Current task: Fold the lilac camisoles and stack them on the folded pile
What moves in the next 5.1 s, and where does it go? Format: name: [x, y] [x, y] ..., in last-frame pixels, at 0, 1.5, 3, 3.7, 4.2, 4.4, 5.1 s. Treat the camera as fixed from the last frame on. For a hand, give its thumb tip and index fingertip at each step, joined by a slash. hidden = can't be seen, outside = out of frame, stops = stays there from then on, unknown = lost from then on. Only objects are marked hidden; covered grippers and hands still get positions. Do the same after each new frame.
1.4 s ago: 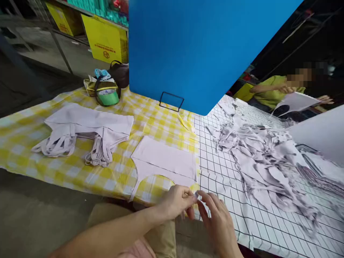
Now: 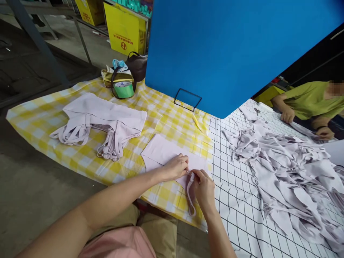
lilac camisole: [173, 158] [176, 161] [175, 166] [173, 169] [174, 167] stops
left hand: [187, 174]/[187, 174] [180, 183]/[188, 177] [106, 202]/[101, 204] [149, 201]/[152, 207] [149, 203]/[151, 211] [149, 204]/[151, 212] [158, 184]/[152, 189]
right hand: [195, 175]/[188, 172] [205, 207]/[203, 198] [146, 215]/[143, 230] [176, 211]/[167, 205] [176, 192]/[171, 197] [183, 187]/[175, 191] [156, 191]/[157, 187]

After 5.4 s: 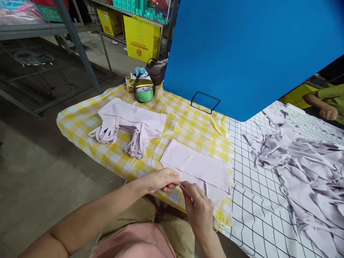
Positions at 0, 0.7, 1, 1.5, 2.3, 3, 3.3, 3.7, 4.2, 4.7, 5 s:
lilac camisole: [197, 168] [198, 164] [199, 163] [200, 164] [197, 170] [193, 167] [194, 167] [217, 153] [192, 187] [192, 189] [195, 189]
left hand: [182, 181]/[175, 185] [182, 166]/[182, 166] [182, 165]/[183, 166] [181, 165]/[181, 166] [171, 150]/[180, 149] [172, 145]/[170, 142] [171, 147]/[171, 144] [189, 128]/[188, 127] [151, 178]/[159, 182] [150, 175]/[161, 179] [173, 183]/[175, 162]
right hand: [184, 187]/[178, 185] [189, 166]/[185, 169] [188, 166]/[185, 168] [185, 165]/[181, 166] [193, 205]/[188, 194] [225, 168]/[225, 171] [223, 167]/[225, 171] [259, 162]/[254, 162] [225, 221]/[218, 217] [229, 220]/[220, 207] [175, 190]/[173, 174]

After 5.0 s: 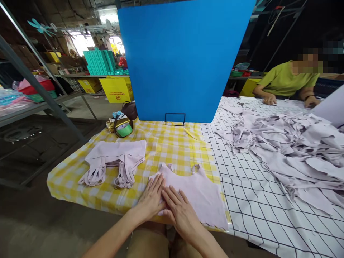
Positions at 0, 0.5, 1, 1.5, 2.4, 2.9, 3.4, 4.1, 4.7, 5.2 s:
lilac camisole: [188, 196] [184, 195] [189, 197] [189, 197] [187, 196] [162, 183] [122, 155] [122, 152] [119, 152] [119, 152]
lilac camisole: hidden hidden hidden hidden hidden hidden hidden hidden [245, 137] [183, 170]
left hand: [169, 199]/[166, 178] [168, 202]/[166, 179] [167, 201]/[168, 181] [166, 202]/[168, 183] [146, 199]/[156, 202] [88, 169]/[98, 167] [94, 141]/[95, 146] [103, 143]/[97, 138] unknown
right hand: [171, 205]/[165, 189] [205, 192]/[201, 186] [262, 200]/[279, 194] [262, 194]/[276, 188] [230, 224]/[222, 216] unknown

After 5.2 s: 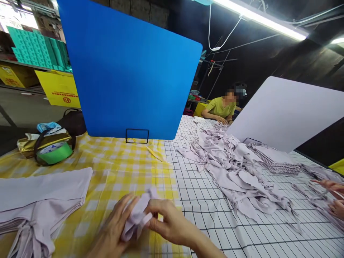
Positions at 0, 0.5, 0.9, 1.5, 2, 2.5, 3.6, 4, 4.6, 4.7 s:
lilac camisole: [138, 214] [132, 230] [131, 231] [129, 234] outside [124, 233] [128, 247] [124, 250] [129, 240] [132, 244]
left hand: [126, 227]/[135, 204] outside/[134, 246] outside/[134, 246] [135, 219]/[136, 221] [128, 227]/[131, 230] [103, 229]/[109, 201] [127, 225]/[131, 206] [126, 217]/[120, 225] [114, 214]/[127, 205] [117, 226]/[130, 227]
right hand: [148, 211]/[148, 214] [211, 190]/[211, 190] [203, 181]/[205, 179] outside [153, 229]/[156, 243] [149, 225]/[148, 213] [147, 240]/[130, 246] [141, 241]/[136, 249] [149, 231]/[144, 233] [147, 234]/[143, 234]

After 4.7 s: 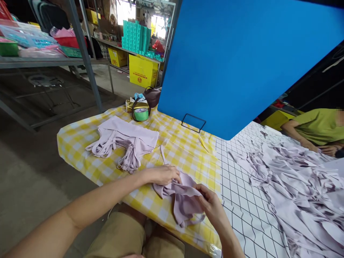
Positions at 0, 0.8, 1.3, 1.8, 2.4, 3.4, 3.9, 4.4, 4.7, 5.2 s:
lilac camisole: [181, 193] [219, 221] [176, 214] [157, 207] [157, 196] [195, 215] outside [226, 236] [188, 193] [188, 176]
left hand: [171, 177]/[179, 184] [171, 180]/[164, 178] [222, 210]/[207, 210] [200, 181]/[179, 180] [194, 169]/[170, 163] [152, 143]/[142, 143] [160, 150]/[147, 151] [168, 165]/[156, 163] [169, 161]/[164, 161] [168, 151]/[171, 148]
right hand: [196, 195]/[191, 193] [297, 236]/[291, 251] [199, 199]/[191, 192] [197, 194]/[192, 176] unknown

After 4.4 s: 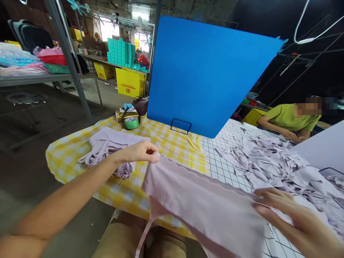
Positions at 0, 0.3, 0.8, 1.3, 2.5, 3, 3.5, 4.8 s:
lilac camisole: [204, 206] [180, 188] [180, 174] [180, 175] [179, 174] [179, 174] hidden [178, 176]
left hand: [158, 163]/[148, 162] [161, 162]/[157, 163] [161, 154]/[163, 151] [170, 177]/[174, 166] [164, 181]/[166, 170] [198, 198]/[201, 182] [202, 211]/[203, 186] unknown

